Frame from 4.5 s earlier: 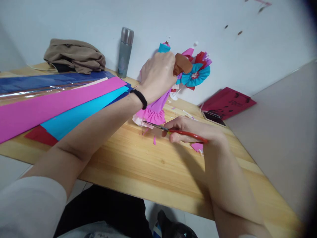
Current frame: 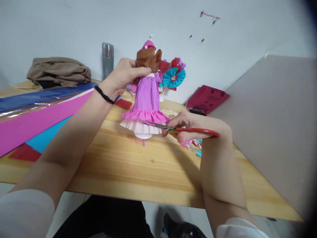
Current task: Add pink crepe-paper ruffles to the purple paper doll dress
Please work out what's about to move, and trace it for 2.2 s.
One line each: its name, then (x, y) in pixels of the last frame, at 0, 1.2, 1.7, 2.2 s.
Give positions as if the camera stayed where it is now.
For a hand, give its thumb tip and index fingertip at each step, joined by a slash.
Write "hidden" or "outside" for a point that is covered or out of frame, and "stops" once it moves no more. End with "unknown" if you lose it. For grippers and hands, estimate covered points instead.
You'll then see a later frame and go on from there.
right hand: (177, 142)/(166, 139) (177, 148)/(168, 140) (179, 149)/(165, 139) (174, 142)/(167, 137)

